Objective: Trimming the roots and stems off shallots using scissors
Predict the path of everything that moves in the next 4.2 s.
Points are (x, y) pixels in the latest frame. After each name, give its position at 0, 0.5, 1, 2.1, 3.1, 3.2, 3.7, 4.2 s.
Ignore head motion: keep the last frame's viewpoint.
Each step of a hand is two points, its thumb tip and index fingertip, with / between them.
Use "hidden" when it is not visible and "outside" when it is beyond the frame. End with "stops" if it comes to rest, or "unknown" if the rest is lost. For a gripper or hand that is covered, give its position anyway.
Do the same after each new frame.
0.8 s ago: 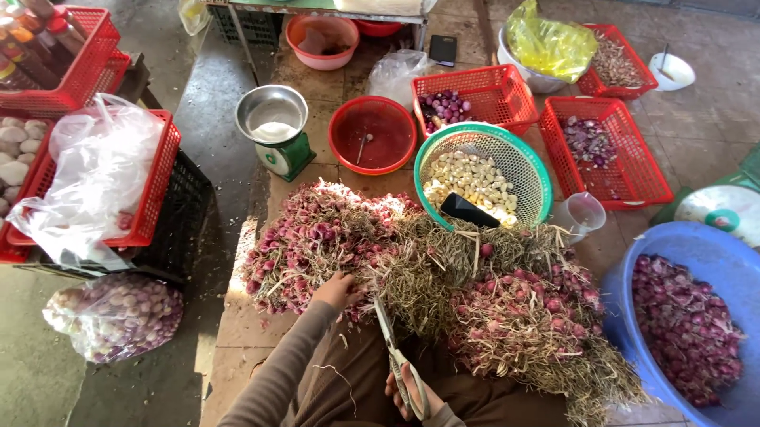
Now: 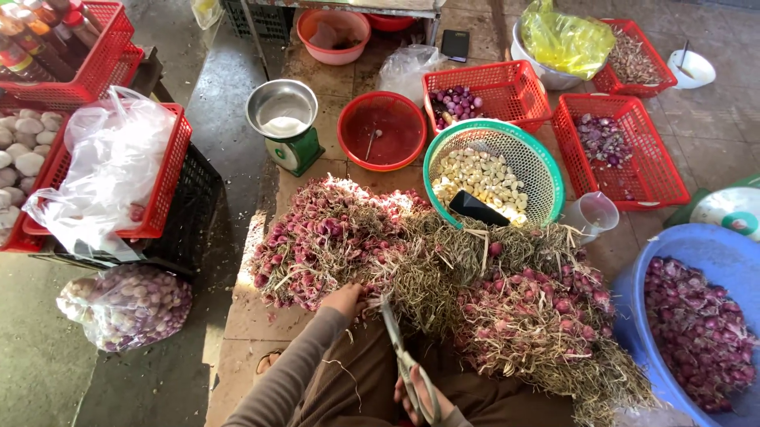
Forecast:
large metal scissors: (405, 359) (395, 349) (408, 358) (447, 362) (431, 371) (441, 372) (431, 374) (398, 362)
red shallot with dry stem: hidden hidden hidden hidden hidden hidden (382, 308) (364, 324)
left hand: (366, 306)/(363, 303) (364, 320)/(368, 322) (365, 294)/(368, 291) (392, 315)/(398, 309) (397, 317)/(399, 316) (404, 308)/(402, 310) (390, 319)/(392, 310) (372, 331)/(362, 320)
right hand: (416, 363)/(395, 389) (408, 348)/(384, 374) (425, 365)/(400, 388) (466, 375)/(432, 388) (446, 380)/(422, 396) (458, 382)/(431, 397) (447, 381)/(422, 403) (411, 356)/(390, 383)

